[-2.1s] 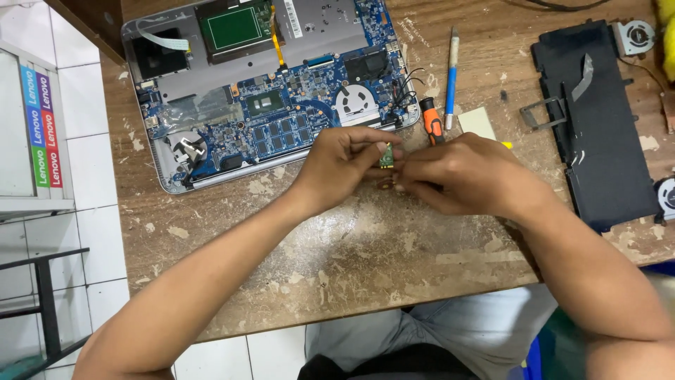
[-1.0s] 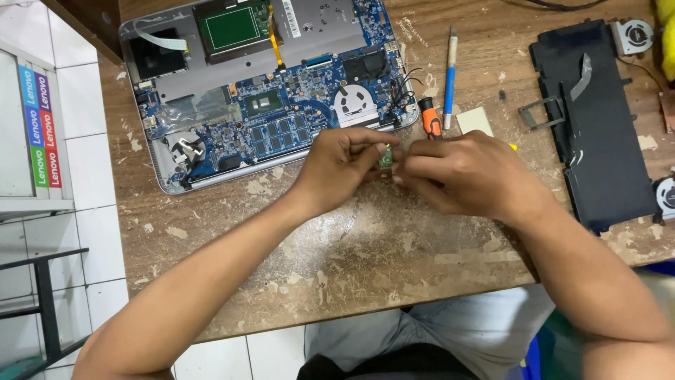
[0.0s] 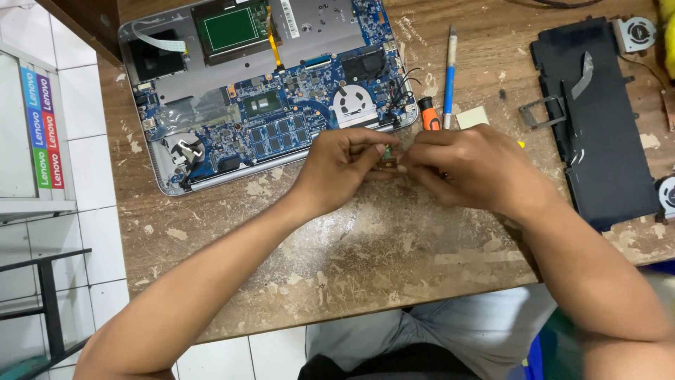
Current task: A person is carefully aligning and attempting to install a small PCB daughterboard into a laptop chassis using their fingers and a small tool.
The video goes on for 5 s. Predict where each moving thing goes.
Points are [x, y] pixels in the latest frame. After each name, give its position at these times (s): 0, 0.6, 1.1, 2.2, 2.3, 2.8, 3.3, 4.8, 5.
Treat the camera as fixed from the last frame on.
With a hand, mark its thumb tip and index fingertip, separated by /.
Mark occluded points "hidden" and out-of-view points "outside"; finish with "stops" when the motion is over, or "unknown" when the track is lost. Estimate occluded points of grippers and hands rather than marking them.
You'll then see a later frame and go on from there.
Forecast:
right hand: [417, 168]/[416, 172] [411, 167]/[417, 170] [407, 171]/[415, 175] [408, 179]/[408, 184] [404, 179]/[408, 183] [411, 177]/[414, 178] [417, 181]/[412, 179] [413, 172]/[417, 171] [420, 177]/[417, 177]

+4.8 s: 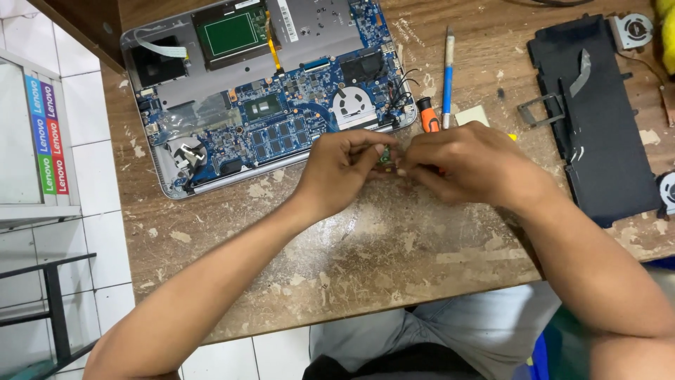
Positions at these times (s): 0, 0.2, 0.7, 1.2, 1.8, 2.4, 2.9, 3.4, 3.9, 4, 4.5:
thin yellow-handled brush: [513, 137] [514, 137] [510, 135] [506, 142] [508, 140] [516, 134] [513, 133] [510, 141] [513, 143] [515, 145] [441, 138]
left hand: [380, 148]/[399, 140] [383, 149]/[401, 142] [381, 150]/[400, 143] [381, 153]/[401, 144] [381, 154]/[401, 147] [380, 149]/[400, 142] [380, 150]/[399, 141] [388, 151]/[405, 147] [386, 180]/[400, 140] [387, 178]/[399, 138] [386, 168]/[390, 139]
right hand: [413, 172]/[417, 171] [420, 177]/[417, 177] [411, 179]/[409, 177] [405, 180]/[410, 180] [410, 176]/[409, 179] [413, 173]/[417, 175] [416, 177]/[414, 179] [410, 172]/[408, 176] [411, 161]/[410, 159] [412, 157]/[410, 158] [422, 142]/[427, 140]

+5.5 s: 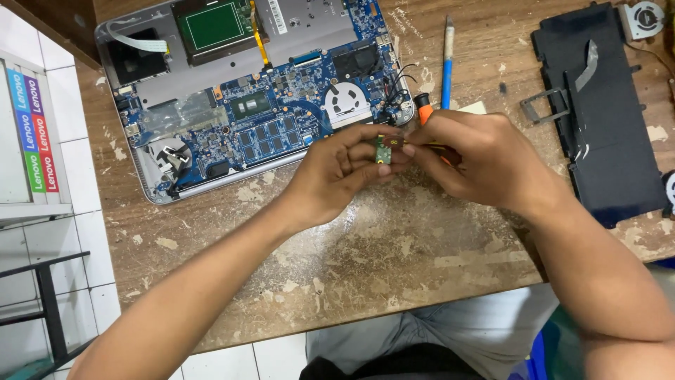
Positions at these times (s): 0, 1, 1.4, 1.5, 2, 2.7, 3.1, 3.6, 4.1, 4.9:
thin yellow-handled brush: [432, 146] [434, 164] [430, 160] [429, 163] [425, 159] [391, 157] [393, 157] [392, 160] [397, 158] hidden
left hand: [386, 171]/[400, 134] [387, 177]/[396, 142] [387, 176]/[395, 139] [388, 179]/[395, 141] [376, 145]/[398, 132] [375, 144]/[394, 135] [375, 150]/[394, 141] [376, 149]/[397, 141] [372, 143]/[394, 132] [390, 173]/[398, 139]
right hand: [412, 149]/[418, 148] [410, 183]/[417, 183] [402, 176]/[405, 171] [404, 181]/[407, 178] [402, 165]/[403, 167] [408, 170]/[407, 173] [412, 163]/[421, 169] [405, 166]/[413, 170] [419, 166]/[425, 173] [406, 159]/[410, 160]

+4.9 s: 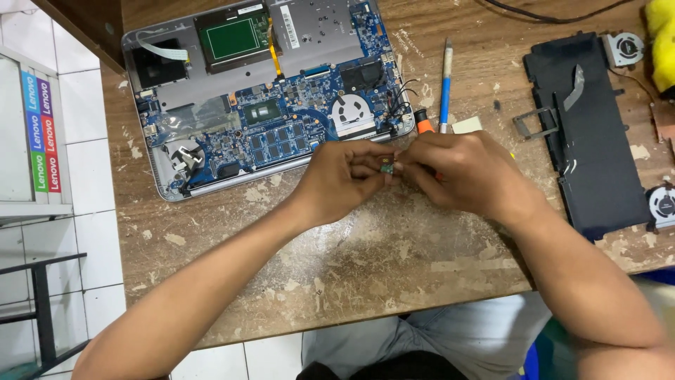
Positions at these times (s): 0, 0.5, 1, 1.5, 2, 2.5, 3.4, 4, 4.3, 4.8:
thin yellow-handled brush: hidden hidden [395, 165] [398, 154] [403, 147] [436, 154] [437, 161] [424, 165] [427, 171] [419, 172]
left hand: [391, 179]/[399, 148] [386, 185]/[397, 126] [388, 186]/[397, 125] [389, 188]/[398, 130] [390, 185]/[399, 159] [392, 189]/[395, 171] [393, 189]/[397, 171] [390, 184]/[397, 159] [389, 184]/[400, 152] [386, 189]/[398, 133]
right hand: [406, 167]/[410, 168] [401, 175]/[406, 175] [407, 167]/[408, 170] [411, 159]/[414, 163] [411, 154]/[413, 157] [415, 159]/[419, 160] [415, 169]/[418, 171] [403, 175]/[408, 173] [402, 178]/[406, 179] [399, 183]/[399, 181]

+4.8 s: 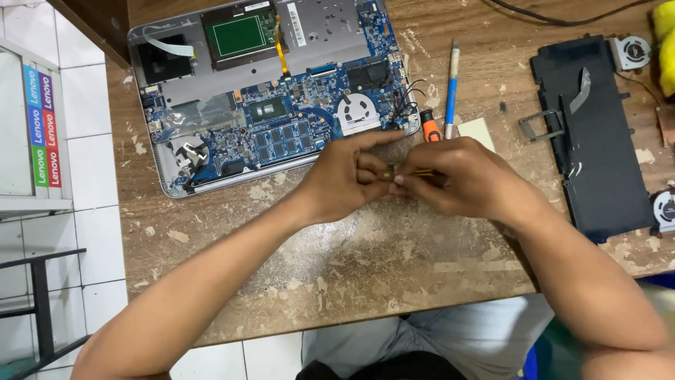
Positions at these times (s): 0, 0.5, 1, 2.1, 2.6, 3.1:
thin yellow-handled brush: [423, 172] [396, 160] [437, 151] [409, 146] [410, 153] [426, 178]
right hand: [403, 183]/[403, 181] [410, 164]/[410, 166] [417, 155]/[422, 158] [419, 158]/[420, 159] [420, 163]/[425, 168] [405, 177]/[407, 181]

